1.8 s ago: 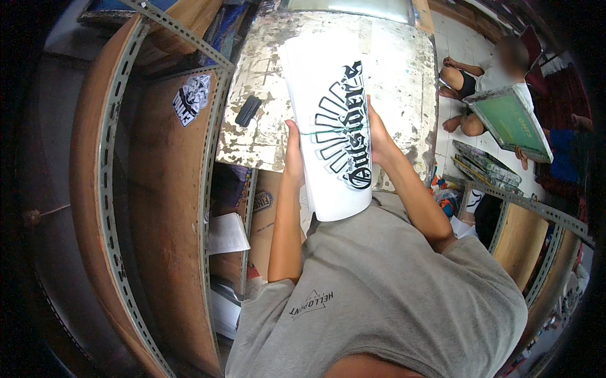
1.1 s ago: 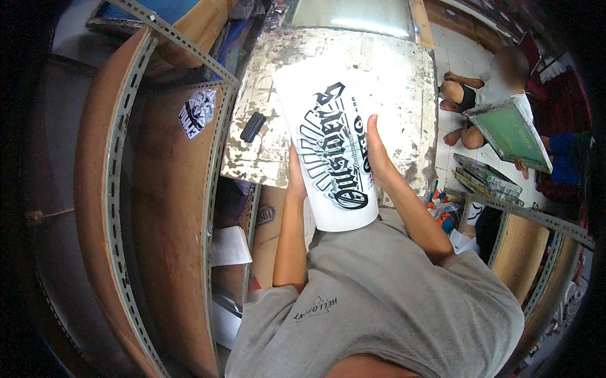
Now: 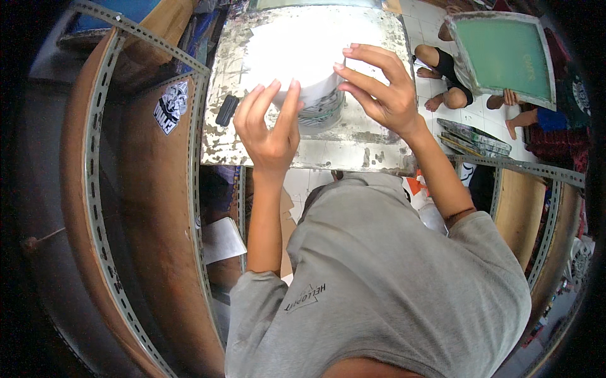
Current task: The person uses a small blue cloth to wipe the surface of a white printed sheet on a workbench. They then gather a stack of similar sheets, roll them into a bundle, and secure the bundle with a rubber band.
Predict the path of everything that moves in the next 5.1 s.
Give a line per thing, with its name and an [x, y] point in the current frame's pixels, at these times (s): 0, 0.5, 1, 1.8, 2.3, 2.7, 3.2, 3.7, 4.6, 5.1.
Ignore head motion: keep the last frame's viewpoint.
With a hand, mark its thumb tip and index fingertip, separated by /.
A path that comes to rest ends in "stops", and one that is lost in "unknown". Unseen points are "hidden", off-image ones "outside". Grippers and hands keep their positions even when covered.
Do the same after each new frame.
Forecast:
rolled bundle of white printed sheets: [303, 76] [309, 83] [308, 81] [305, 83] [328, 91] [330, 89] [320, 85] [314, 81] [302, 80] [315, 72]
left hand: [296, 102]/[298, 87] [301, 95]/[302, 84] [303, 94]/[299, 88] [314, 103]/[306, 92] [304, 98]/[295, 85] [317, 98]/[308, 86] [310, 98]/[305, 90] [308, 82]/[287, 49] [307, 69]/[290, 40] [317, 83]/[297, 48]
right hand: [342, 89]/[335, 68] [342, 80]/[338, 67] [341, 79]/[344, 68] [347, 86]/[346, 72] [352, 79]/[347, 70] [349, 86]/[352, 73] [347, 85]/[351, 73] [344, 86]/[345, 78] [334, 94]/[320, 81] [353, 108]/[350, 98]

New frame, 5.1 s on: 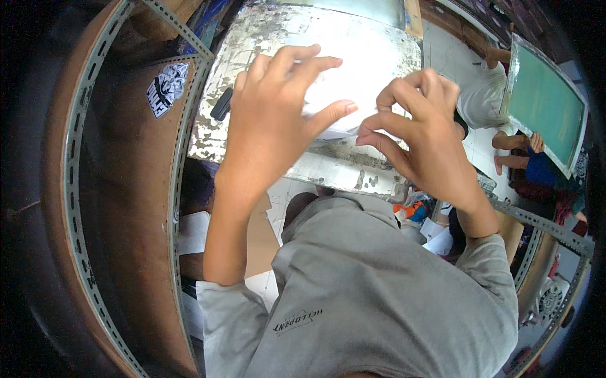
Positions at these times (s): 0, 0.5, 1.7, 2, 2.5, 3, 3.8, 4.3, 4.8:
left hand: [345, 109]/[333, 64] [337, 120]/[336, 64] [336, 88]/[348, 42] [332, 77]/[336, 51] [338, 87]/[340, 65] [340, 91]/[341, 66] [337, 90]/[341, 62] [337, 95]/[342, 66] [325, 71]/[329, 45]
right hand: [376, 144]/[376, 134] [385, 157]/[375, 140] [368, 89]/[370, 82] [384, 97]/[379, 94] [392, 127]/[375, 113] [376, 132]/[376, 117] [373, 122]/[383, 109] [389, 140]/[400, 140] [466, 77]/[466, 68]

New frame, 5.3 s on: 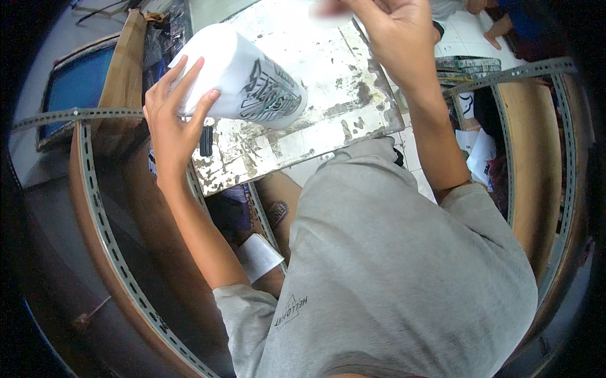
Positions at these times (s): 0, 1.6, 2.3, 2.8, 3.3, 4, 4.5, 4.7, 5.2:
rolled bundle of white printed sheets: [242, 80] [229, 77] [213, 86] [215, 88] [216, 87] [215, 86] [215, 86] [212, 84] [206, 81]
left hand: [218, 93]/[203, 62] [231, 98]/[224, 91] [249, 122]/[246, 104] [255, 121]/[245, 106] [252, 117]/[246, 105] [256, 116]/[250, 110] [259, 118]/[253, 109] [253, 107]/[235, 88] [253, 124]/[244, 91]
right hand: outside [279, 38]/[265, 36] [247, 73]/[226, 63] [243, 71]/[226, 64] [244, 75]/[230, 66] [241, 75]/[225, 67] [239, 71]/[224, 64] [234, 69]/[221, 62] [223, 66]/[216, 58]

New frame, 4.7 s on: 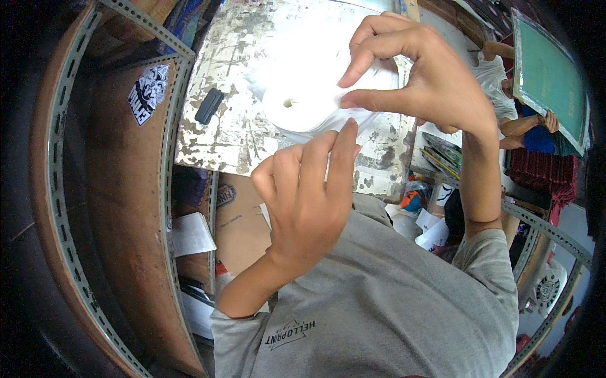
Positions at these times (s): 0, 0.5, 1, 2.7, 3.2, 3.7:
rolled bundle of white printed sheets: [317, 93] [317, 86] [320, 92] hidden hidden [331, 120]
left hand: [342, 154]/[345, 125] [325, 165]/[346, 131] [321, 160]/[344, 127] unknown
right hand: [356, 102]/[353, 84] [361, 98]/[359, 80] [368, 95]/[366, 79] [303, 253]/[305, 252] [335, 193]/[335, 190] [352, 187]/[346, 184]

